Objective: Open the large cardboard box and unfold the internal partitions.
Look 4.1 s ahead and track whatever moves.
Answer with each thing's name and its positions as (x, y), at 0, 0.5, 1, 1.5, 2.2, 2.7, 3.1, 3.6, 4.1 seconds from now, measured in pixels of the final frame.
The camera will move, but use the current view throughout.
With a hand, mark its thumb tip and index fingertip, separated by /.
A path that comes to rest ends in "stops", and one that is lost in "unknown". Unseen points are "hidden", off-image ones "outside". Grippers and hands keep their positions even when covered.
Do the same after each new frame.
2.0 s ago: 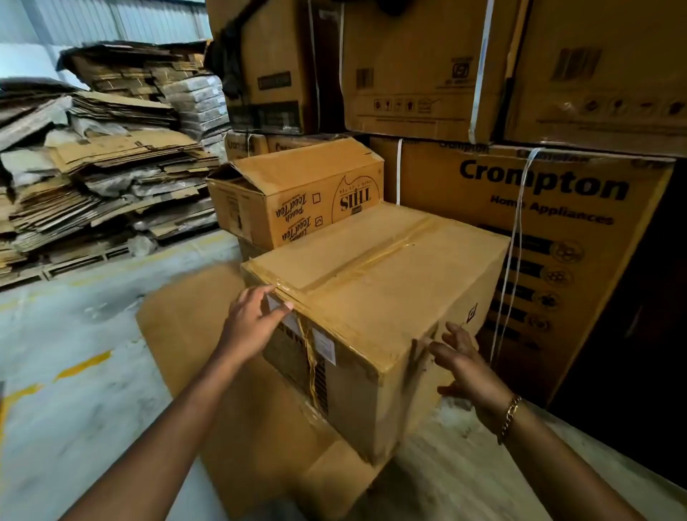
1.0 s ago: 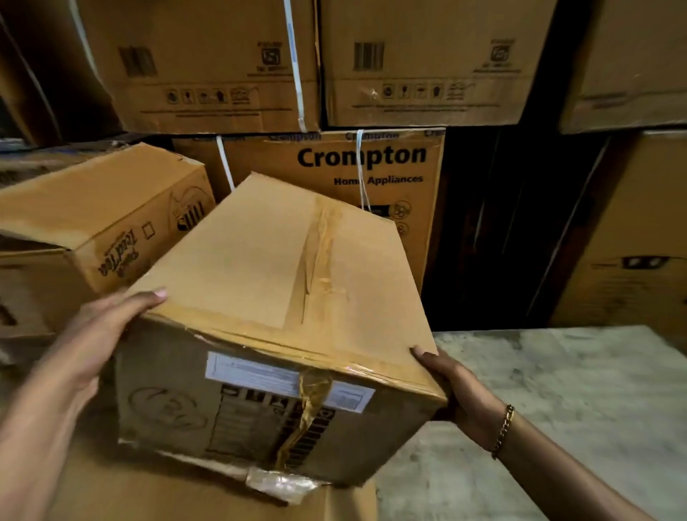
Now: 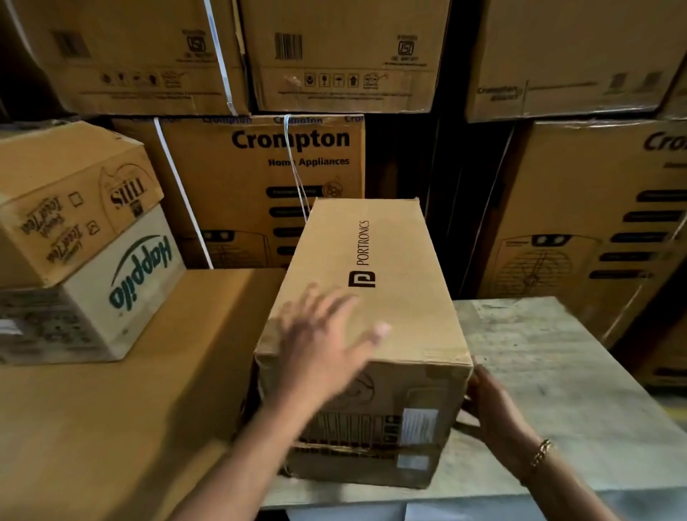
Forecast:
large brown Portronics cardboard box: (363, 328) (381, 320) (429, 346) (509, 353) (533, 349) (515, 353) (548, 351) (602, 351) (651, 349)
left hand: (384, 322)/(358, 288) (293, 302)/(308, 308) (534, 385)/(499, 307) (425, 356)/(384, 333) (423, 359)/(386, 351) (429, 361)/(397, 359) (458, 355)/(430, 358) (509, 363)/(487, 364) (558, 357)/(531, 356)
right hand: (470, 355)/(440, 368) (475, 331)/(472, 334) (609, 401)/(593, 420) (680, 383)/(650, 399) outside (651, 398)/(658, 405) outside outside outside

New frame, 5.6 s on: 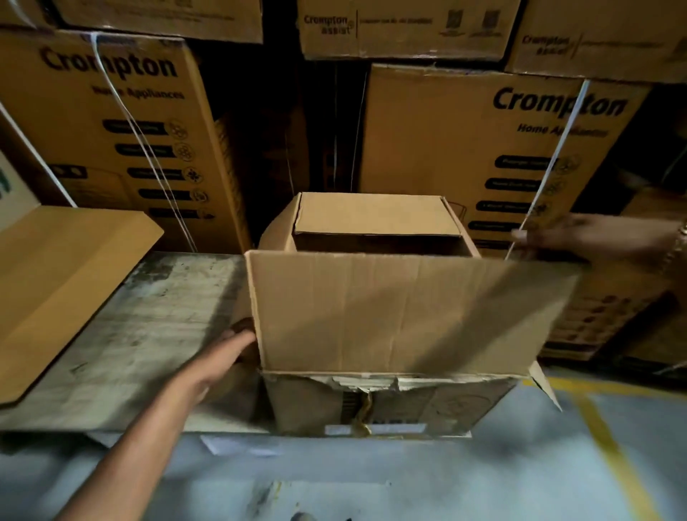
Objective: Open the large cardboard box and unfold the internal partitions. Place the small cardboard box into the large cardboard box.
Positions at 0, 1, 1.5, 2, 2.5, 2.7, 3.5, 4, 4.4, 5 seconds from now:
large brown Portronics cardboard box: (386, 312) (376, 328) (376, 311) (366, 292) (370, 293) (371, 297) (373, 312) (323, 250) stops
left hand: (259, 339)/(269, 341) (312, 414)/(274, 326) (294, 269)/(283, 240) (299, 265)/(283, 231) (295, 272)/(282, 239) (298, 274)/(280, 244) (266, 350)/(268, 344) (220, 375)/(205, 357) outside outside
right hand: (509, 232)/(512, 270) (479, 407)/(515, 328) (392, 270)/(410, 248) (401, 192)/(411, 166) (446, 246)/(461, 216) (469, 279)/(481, 249) (512, 371)/(516, 346) (405, 338)/(425, 298) (52, 316)/(112, 271) outside

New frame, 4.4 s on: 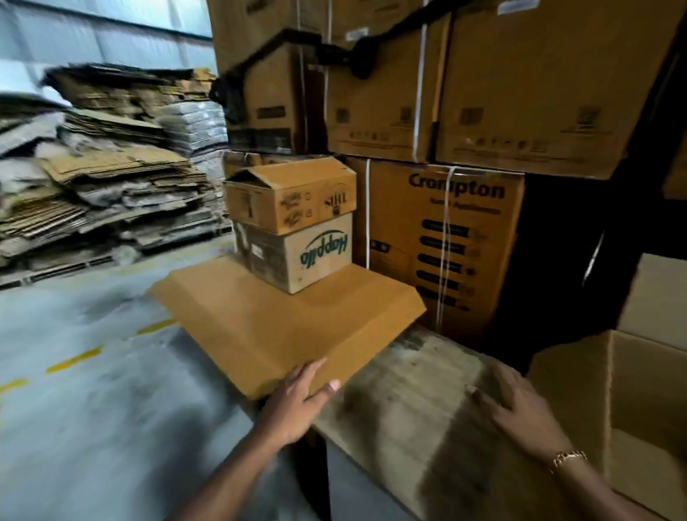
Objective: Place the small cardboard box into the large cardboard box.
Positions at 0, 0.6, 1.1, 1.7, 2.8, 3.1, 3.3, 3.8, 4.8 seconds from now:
small orange-brown iced tea box: (292, 196) (292, 196) (292, 196) (277, 199) (327, 215) (368, 248) (419, 279) (653, 337) outside
left hand: (338, 378)/(325, 356) (227, 275)/(228, 271) (208, 210)/(211, 219) (225, 166)/(229, 183) (252, 201)/(265, 209) (278, 230)/(293, 236) (303, 265)/(323, 266) (448, 325)/(465, 306) outside/(658, 411)
right hand: (463, 382)/(480, 356) (311, 273)/(325, 258) (283, 210)/(303, 217) (269, 178)/(289, 201) (304, 223)/(320, 227) (322, 259)/(353, 261) (352, 307)/(397, 306) (615, 442)/outside outside

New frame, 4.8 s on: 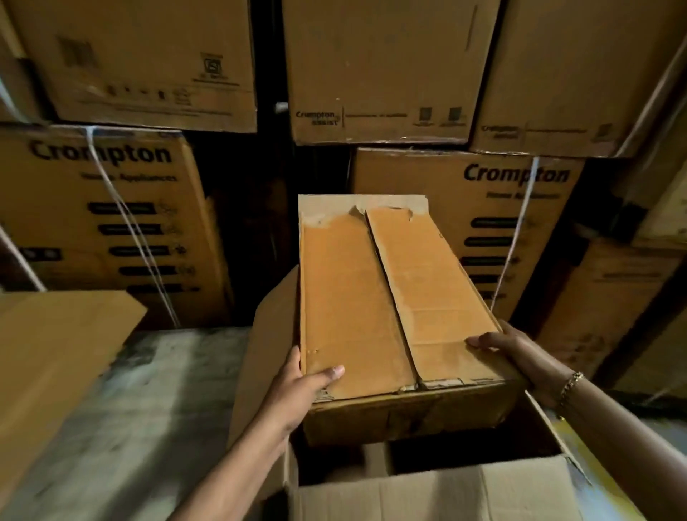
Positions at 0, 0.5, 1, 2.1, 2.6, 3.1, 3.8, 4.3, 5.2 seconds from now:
small orange-brown iced tea box: (397, 317) (399, 336) (392, 351) (399, 370) (394, 363) (404, 372) (395, 366) (395, 364) (401, 365)
left hand: (341, 358)/(306, 336) (354, 387)/(315, 363) (353, 422)/(335, 400) (401, 415)/(370, 365) (306, 371)/(291, 336) (298, 379)/(282, 365) (295, 365)/(283, 355) (294, 367)/(280, 366) (310, 408)/(287, 369)
right hand: (471, 343)/(470, 327) (463, 369)/(461, 357) (451, 393)/(451, 377) (499, 371)/(489, 329) (486, 363)/(488, 337) (501, 367)/(504, 345) (498, 340)/(497, 338) (496, 347)/(499, 330) (491, 377)/(495, 403)

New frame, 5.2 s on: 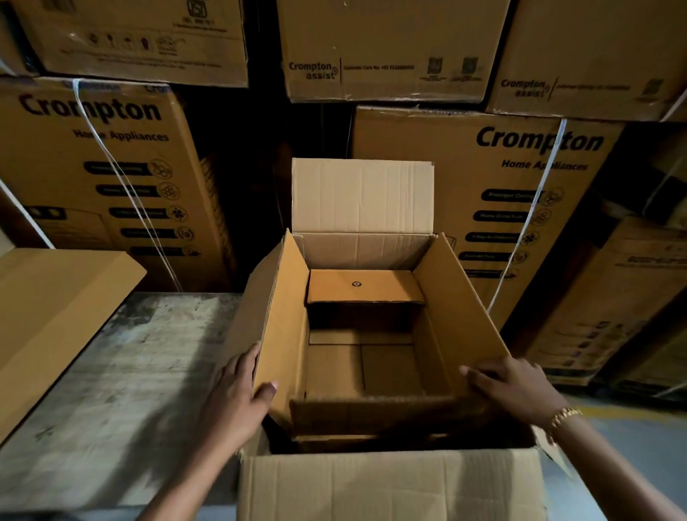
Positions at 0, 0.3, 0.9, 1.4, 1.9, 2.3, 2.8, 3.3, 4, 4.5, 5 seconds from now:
small orange-brown iced tea box: (370, 344) (374, 353) (376, 359) (376, 360) (377, 349) (373, 342) (366, 338) (363, 329) (363, 322) (361, 324) hidden
left hand: (274, 380)/(255, 339) (281, 405)/(266, 349) (283, 411)/(253, 367) (286, 403)/(262, 350) (300, 393)/(280, 360) (313, 349)/(299, 320) (342, 306)/(332, 285) (341, 259)/(333, 225) (342, 250)/(332, 228) (345, 252)/(334, 228) unknown
right hand: (463, 364)/(471, 390) (474, 427)/(478, 381) (485, 423)/(498, 368) (482, 396)/(483, 351) (456, 394)/(455, 354) (399, 350)/(405, 331) (371, 309)/(379, 319) (382, 258)/(394, 232) (380, 262)/(385, 238) (366, 301)/(383, 321) unknown

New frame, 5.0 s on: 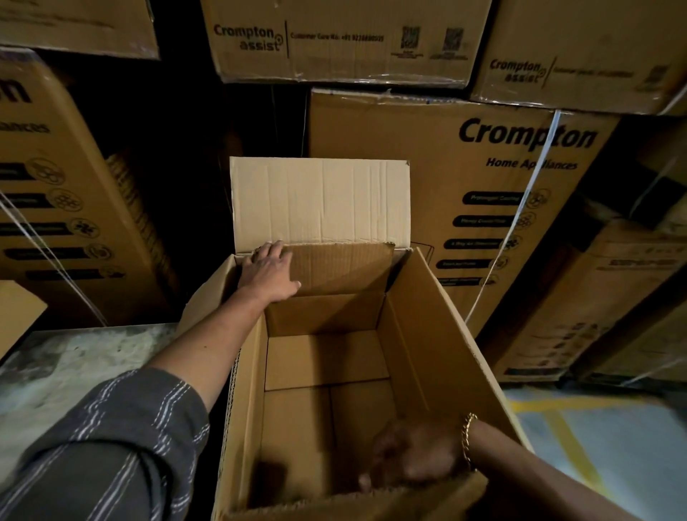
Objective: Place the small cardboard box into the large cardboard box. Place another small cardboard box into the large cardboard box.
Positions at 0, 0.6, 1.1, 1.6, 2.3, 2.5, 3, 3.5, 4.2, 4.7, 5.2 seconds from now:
small orange-brown iced tea box: hidden hidden hidden (354, 419) (377, 473) (379, 477) (381, 477) (380, 486) outside hidden hidden

